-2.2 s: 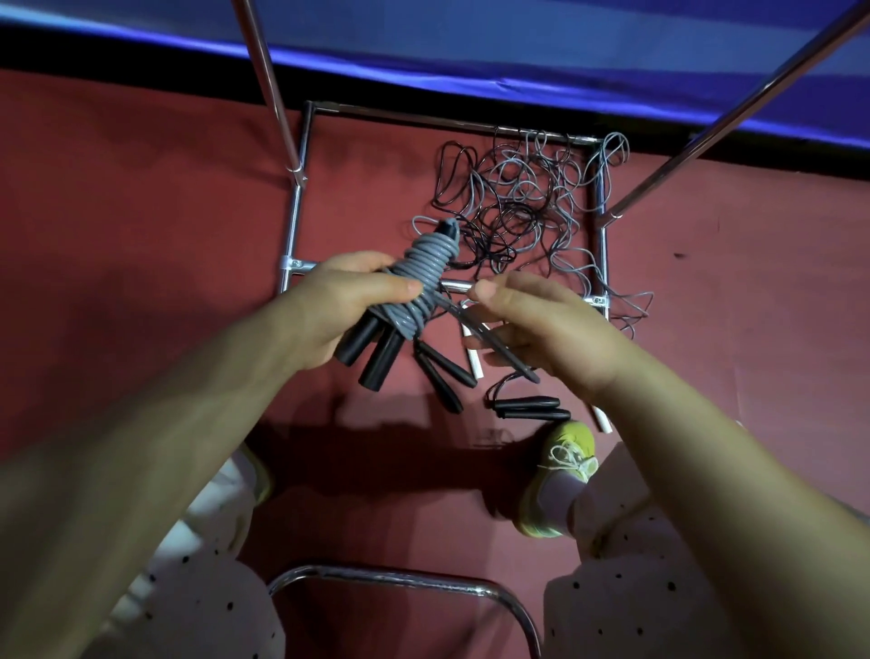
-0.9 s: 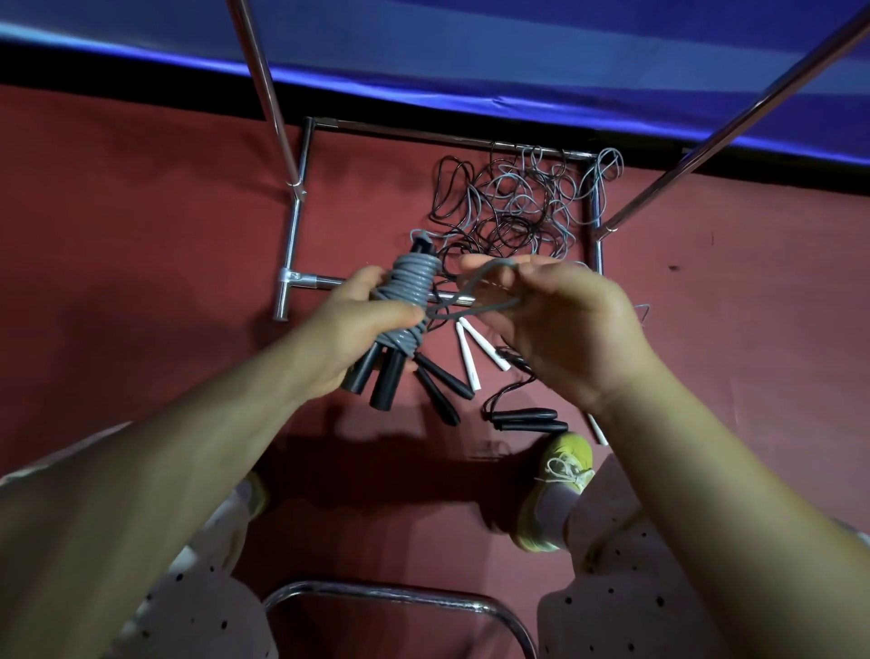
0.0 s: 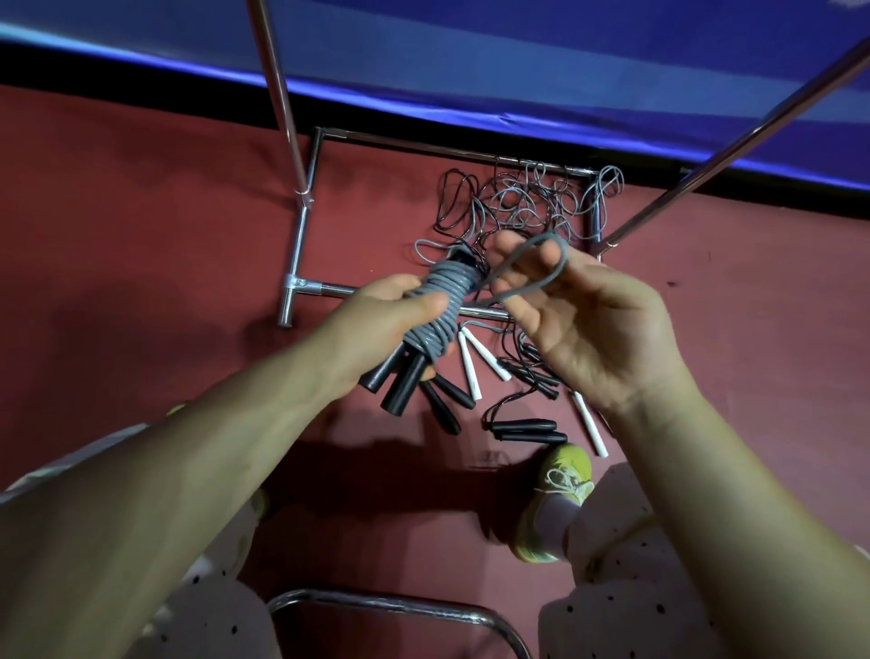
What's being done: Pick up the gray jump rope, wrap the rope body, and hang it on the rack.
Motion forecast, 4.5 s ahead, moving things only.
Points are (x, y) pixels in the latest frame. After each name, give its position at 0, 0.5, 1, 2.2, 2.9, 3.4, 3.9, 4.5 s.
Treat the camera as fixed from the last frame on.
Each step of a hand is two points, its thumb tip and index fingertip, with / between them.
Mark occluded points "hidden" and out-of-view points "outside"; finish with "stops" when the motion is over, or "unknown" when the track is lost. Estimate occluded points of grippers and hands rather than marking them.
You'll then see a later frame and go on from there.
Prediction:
gray jump rope with black handles: (435, 319) (431, 326) (441, 369) (442, 374) (438, 388) (463, 394) (570, 380) hidden
left hand: (445, 300)/(451, 299) (469, 349)/(455, 324) (468, 362)/(468, 356) (466, 364)/(489, 273) unknown
right hand: (549, 262)/(530, 250) (513, 266)/(496, 274) (514, 280)/(503, 291) (500, 295)/(490, 305) (483, 310)/(481, 310) (509, 261)/(503, 283) (712, 194)/(689, 242) unknown

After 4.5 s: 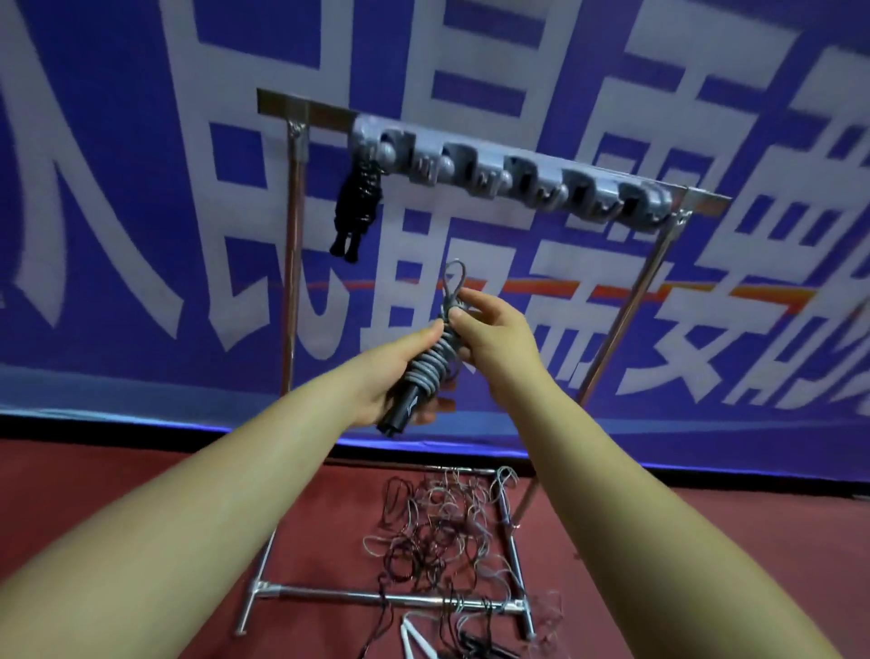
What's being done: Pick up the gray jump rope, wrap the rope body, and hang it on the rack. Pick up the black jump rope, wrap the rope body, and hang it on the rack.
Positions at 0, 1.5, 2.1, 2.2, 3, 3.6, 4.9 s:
gray jump rope with black handles: (428, 370) (417, 240) hidden hidden hidden hidden hidden
black jump rope with thick handles: (358, 615) (358, 615) (358, 615) (358, 615) (339, 554) (357, 539) (359, 543)
left hand: (445, 324)/(459, 362) (383, 389)/(366, 378) (356, 633)/(346, 639) (348, 653)/outside (334, 645)/(336, 647) (381, 575)/(386, 578) (379, 526)/(388, 538)
right hand: (449, 310)/(452, 289) (401, 388)/(418, 381) (389, 645)/outside (385, 650)/outside (362, 612)/(354, 616) (413, 522)/(406, 528) (416, 530)/(402, 562)

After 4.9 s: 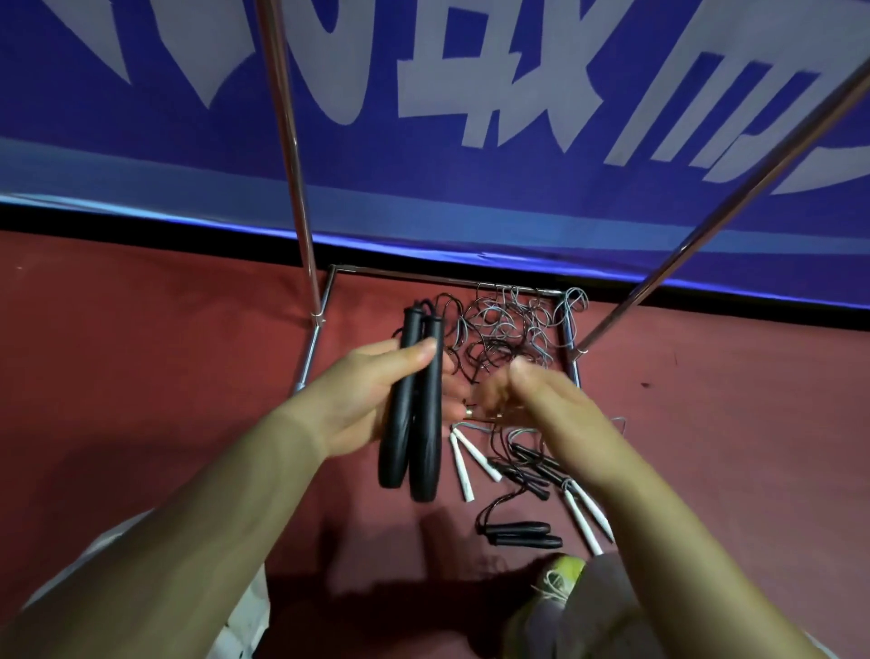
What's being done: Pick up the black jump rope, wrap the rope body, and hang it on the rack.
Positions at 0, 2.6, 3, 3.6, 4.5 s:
black jump rope with thick handles: (415, 401) (418, 436) (424, 419) (439, 422) (427, 403)
left hand: (441, 352)/(453, 368) (483, 434)/(473, 429) (480, 425)/(474, 398) (479, 423)/(470, 437) (451, 370)/(434, 398)
right hand: (507, 364)/(476, 404) (478, 390)/(454, 386) (473, 377)/(473, 401) (474, 370)/(483, 432) (482, 406)/(506, 422)

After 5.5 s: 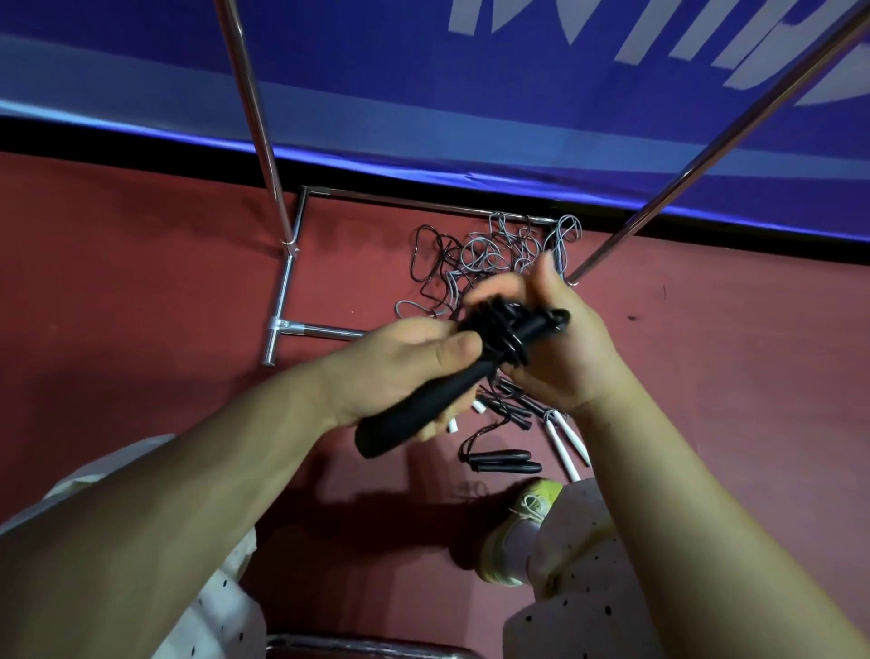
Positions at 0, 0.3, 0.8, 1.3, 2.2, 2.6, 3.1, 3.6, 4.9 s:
black jump rope with thick handles: (459, 374) (428, 352) (440, 367) (423, 375) (513, 379) (460, 355) (443, 350) (470, 353) (478, 331)
left hand: (502, 351)/(474, 389) (460, 316)/(442, 347) (487, 337)/(481, 389) (464, 358)/(448, 394) (527, 339)/(555, 412) (499, 329)/(498, 363) (473, 369)/(442, 361) (473, 330)/(493, 416) (483, 383)/(453, 358)
right hand: (532, 264)/(456, 312) (481, 289)/(467, 346) (498, 284)/(484, 339) (461, 310)/(443, 375) (562, 332)/(554, 376) (498, 303)/(493, 357) (508, 283)/(455, 345) (508, 293)/(482, 336) (487, 293)/(482, 360)

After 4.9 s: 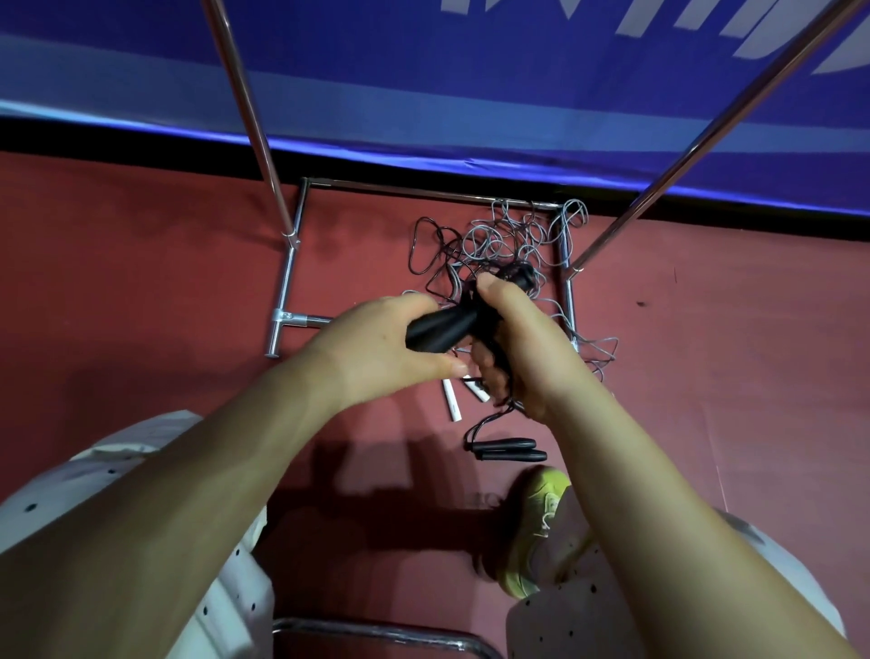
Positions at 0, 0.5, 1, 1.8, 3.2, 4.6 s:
black jump rope with thick handles: (465, 315) (479, 310) (457, 308) (476, 304) (473, 275) (466, 287)
left hand: (471, 368)/(440, 343) (468, 284)/(488, 380) (452, 307)/(457, 356) (476, 333)/(463, 319) (465, 303)/(444, 312) (447, 289)/(461, 331)
right hand: (473, 276)/(468, 344) (528, 263)/(489, 299) (497, 275)/(482, 316) (498, 268)/(494, 316) (509, 259)/(477, 323) (486, 268)/(497, 339)

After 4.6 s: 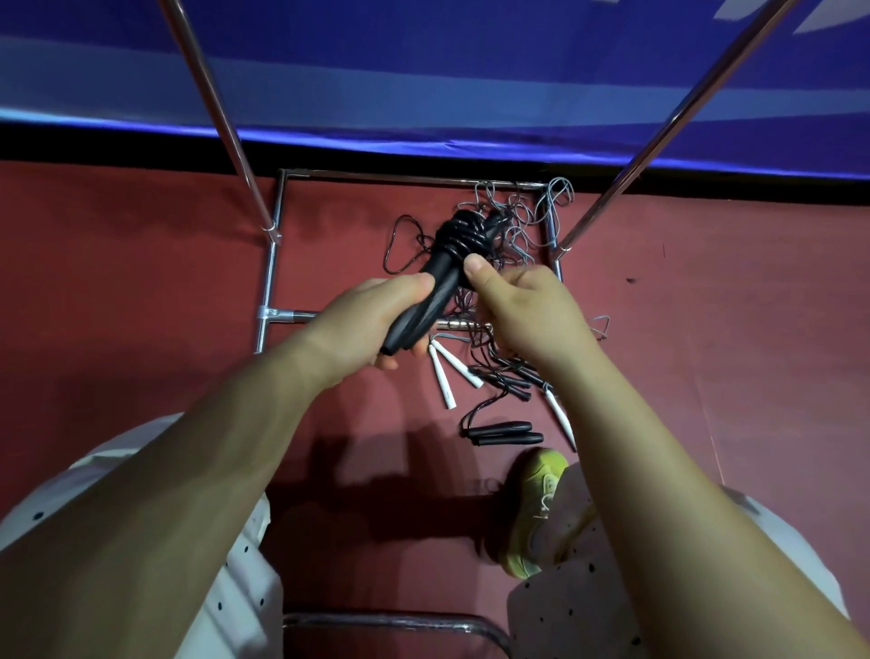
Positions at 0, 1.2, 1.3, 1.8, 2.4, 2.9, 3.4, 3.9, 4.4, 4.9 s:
black jump rope with thick handles: (446, 272) (471, 276) (469, 274) (463, 256) (475, 269) (470, 266) (459, 274) (445, 268) (457, 273) (444, 324)
left hand: (426, 274)/(443, 317) (447, 248)/(470, 349) (445, 254)/(464, 348) (442, 259)/(434, 322) (473, 331)/(442, 317) (443, 252)/(480, 344) (453, 273)/(450, 341) (433, 291)/(407, 305) (399, 245)/(447, 313) (414, 291)/(443, 372)
right hand: (465, 251)/(482, 323) (489, 244)/(498, 298) (490, 252)/(491, 301) (478, 249)/(485, 331) (469, 271)/(485, 304) (486, 242)/(471, 301) (471, 251)/(468, 319) (460, 258)/(453, 349) (472, 262)/(469, 307) (469, 298)/(469, 372)

